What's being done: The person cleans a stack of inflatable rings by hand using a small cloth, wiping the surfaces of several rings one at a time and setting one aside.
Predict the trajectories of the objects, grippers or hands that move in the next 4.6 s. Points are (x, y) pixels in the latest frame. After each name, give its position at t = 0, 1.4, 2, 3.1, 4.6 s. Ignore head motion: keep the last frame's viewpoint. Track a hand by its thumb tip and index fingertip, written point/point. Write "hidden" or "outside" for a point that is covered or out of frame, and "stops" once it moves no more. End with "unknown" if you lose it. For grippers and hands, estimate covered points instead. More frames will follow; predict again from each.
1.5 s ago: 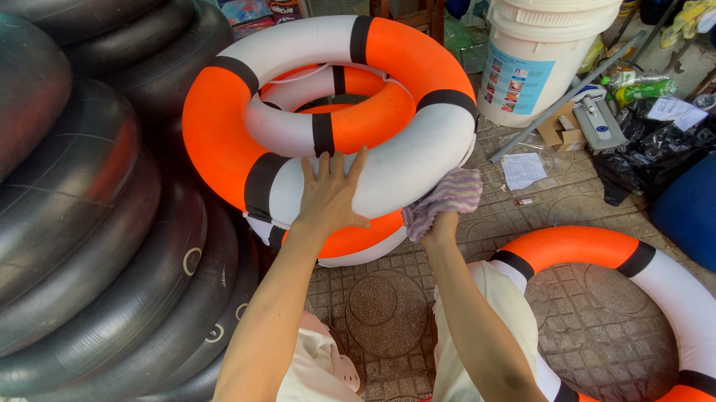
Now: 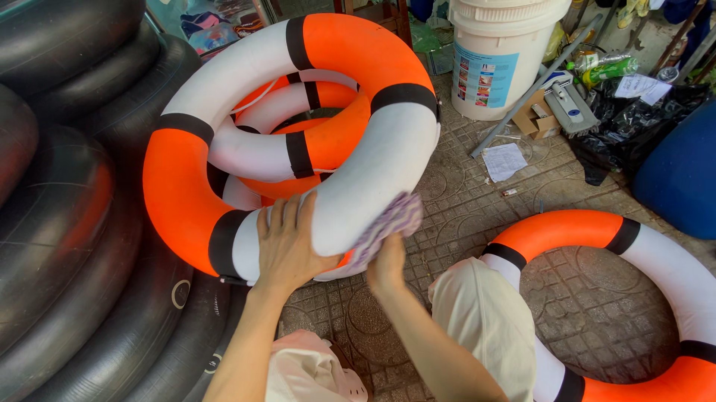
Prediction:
purple striped cloth: (386, 227) (337, 236) (376, 187) (446, 197) (390, 215)
orange and white inflatable ring: (291, 147) (277, 173) (272, 181) (326, 202) (311, 198)
left hand: (337, 252)/(308, 195) (337, 302)/(321, 254) (341, 309)/(325, 243) (373, 339)/(349, 263) (400, 274)/(357, 218)
right hand: (392, 220)/(381, 207) (344, 238)/(350, 231) (390, 183)/(398, 184) (450, 198)/(433, 193) (378, 243)/(410, 182)

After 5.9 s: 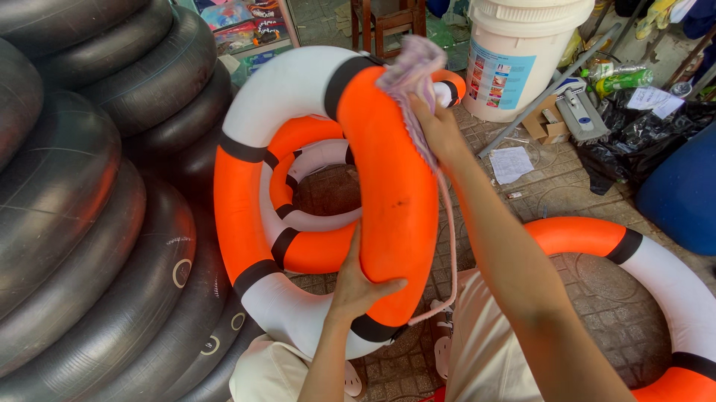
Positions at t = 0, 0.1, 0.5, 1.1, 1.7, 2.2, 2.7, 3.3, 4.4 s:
purple striped cloth: (412, 80) (423, 156) (431, 224) (408, 242) (334, 254) (357, 265) (340, 214) (355, 157) (365, 131)
orange and white inflatable ring: (327, 201) (313, 191) (279, 118) (330, 145) (361, 178) (381, 182) (381, 192) (330, 237) (380, 222)
left hand: (406, 284)/(363, 217) (392, 272)/(346, 206) (362, 284)/(302, 196) (315, 228)/(290, 174) (348, 285)/(343, 242) (370, 283)/(352, 231) (374, 296)/(353, 229) (265, 239)/(283, 194) (335, 276)/(314, 223)
right hand: (412, 97)/(404, 115) (423, 149)/(403, 149) (410, 244)/(404, 229) (381, 225)/(382, 213) (354, 276)/(329, 233) (367, 295)/(340, 267) (374, 233)/(344, 203) (378, 148)/(379, 129) (368, 142)/(386, 98)

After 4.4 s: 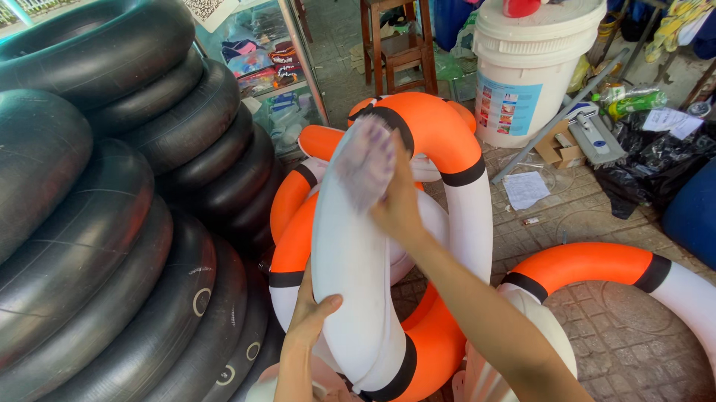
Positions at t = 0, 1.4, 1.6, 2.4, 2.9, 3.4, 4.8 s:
purple striped cloth: (365, 165) (365, 219) (414, 140) outside outside outside (386, 241)
orange and white inflatable ring: (386, 248) (395, 254) (384, 242) (704, 207) outside (596, 313) (596, 313)
left hand: (342, 302)/(323, 250) (331, 330)/(314, 286) (324, 343)/(309, 290) (601, 322)/(665, 258) outside outside (289, 271)/(253, 278)
right hand: (368, 175)/(383, 135) (362, 232)/(361, 208) (394, 162)/(395, 148) outside outside outside (385, 238)/(383, 239)

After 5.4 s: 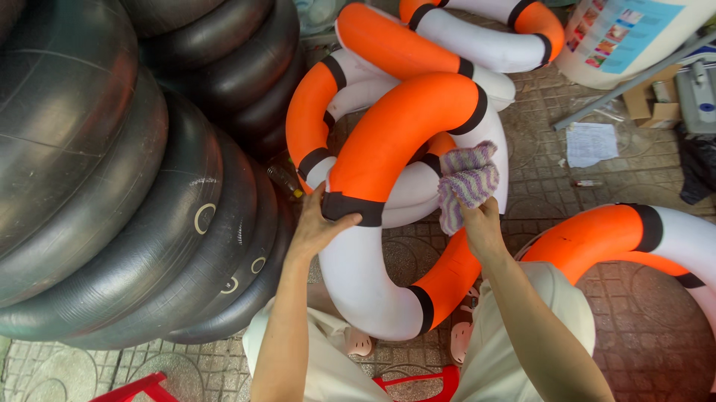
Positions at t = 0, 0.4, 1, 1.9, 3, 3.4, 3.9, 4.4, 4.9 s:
purple striped cloth: (465, 182) (527, 136) (501, 110) (619, 173) (429, 130) (388, 221) outside (474, 129) (394, 144)
orange and white inflatable ring: (412, 207) (431, 215) (444, 228) (467, 252) (421, 152) (442, 156) (442, 174) (383, 124) (385, 127)
left hand: (359, 218)/(323, 180) (415, 263)/(385, 189) (414, 280)/(387, 208) (440, 330)/(412, 242) (430, 296)/(381, 215) (438, 295)/(392, 225) (430, 320)/(367, 235) (366, 199)/(293, 114) (383, 224)/(324, 121)
right hand: (461, 192)/(455, 191) (498, 150)/(507, 135) (497, 118)/(505, 118) (625, 164)/(608, 150) (423, 161)/(437, 101) (382, 264)/(371, 217) (594, 13)/outside (461, 147)/(460, 130) (399, 148)/(399, 98)

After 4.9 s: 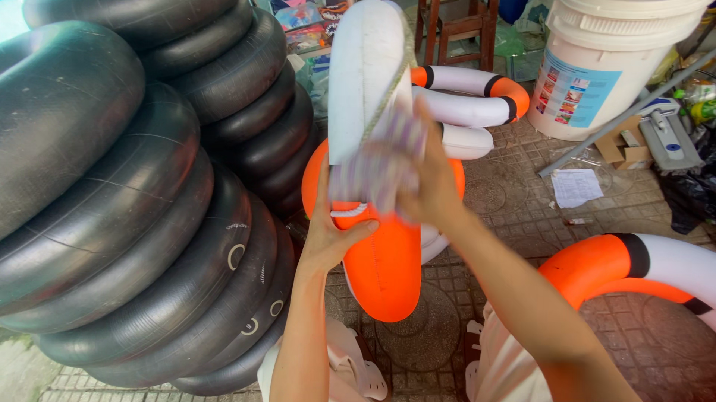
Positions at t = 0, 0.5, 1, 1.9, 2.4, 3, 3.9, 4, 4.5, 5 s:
purple striped cloth: (378, 165) (341, 159) (347, 158) (439, 153) (356, 206) (347, 142) (389, 155) (370, 186) (455, 167) (419, 136)
orange and white inflatable ring: (375, 162) (392, 165) (400, 178) (379, 153) (382, 150) (394, 150) (369, 206) (360, 211) (365, 157) (368, 163)
left hand: (376, 228)/(332, 158) (403, 232)/(357, 179) (396, 276)/(367, 207) (396, 249)/(339, 174) (397, 234)/(373, 192) (410, 270)/(379, 212) (329, 196)/(323, 167) (313, 173)/(316, 150) (349, 235)/(330, 176) (375, 238)/(335, 181)
right hand: (383, 171)/(378, 135) (367, 165)/(367, 123) (366, 177)/(365, 137) (435, 159)/(429, 145) (373, 219)/(355, 184) (378, 158)/(364, 124) (389, 187)/(396, 144) (379, 225)/(378, 194) (506, 129)/(450, 114) (414, 150)/(409, 147)

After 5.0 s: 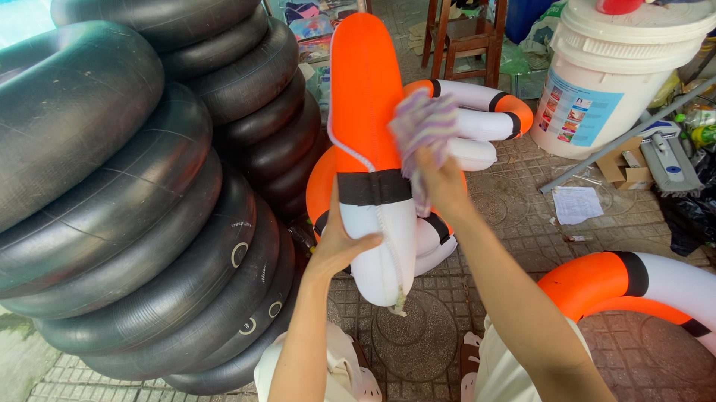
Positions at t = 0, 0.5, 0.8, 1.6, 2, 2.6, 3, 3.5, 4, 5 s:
purple striped cloth: (423, 136) (358, 121) (378, 209) (430, 78) (368, 247) (352, 251) (392, 134) (387, 139) (340, 217) (392, 120)
orange and white inflatable ring: (373, 162) (376, 158) (386, 159) (411, 170) (369, 200) (375, 183) (414, 230) (382, 163) (362, 176) (362, 201)
left hand: (378, 235)/(340, 179) (395, 227)/(349, 169) (399, 249)/(372, 204) (414, 290)/(378, 218) (347, 216)/(336, 177) (292, 235)/(309, 206) (363, 277)/(349, 238) (343, 288)/(320, 232) (338, 231)/(309, 177) (351, 296)/(315, 222)
right hand: (418, 150)/(413, 147) (364, 149)/(368, 117) (371, 246)/(363, 215) (421, 97)/(442, 51) (371, 254)/(375, 221) (355, 275)/(341, 242) (385, 162)/(419, 118) (384, 167)/(385, 124) (341, 234)/(336, 192) (382, 146)/(388, 118)

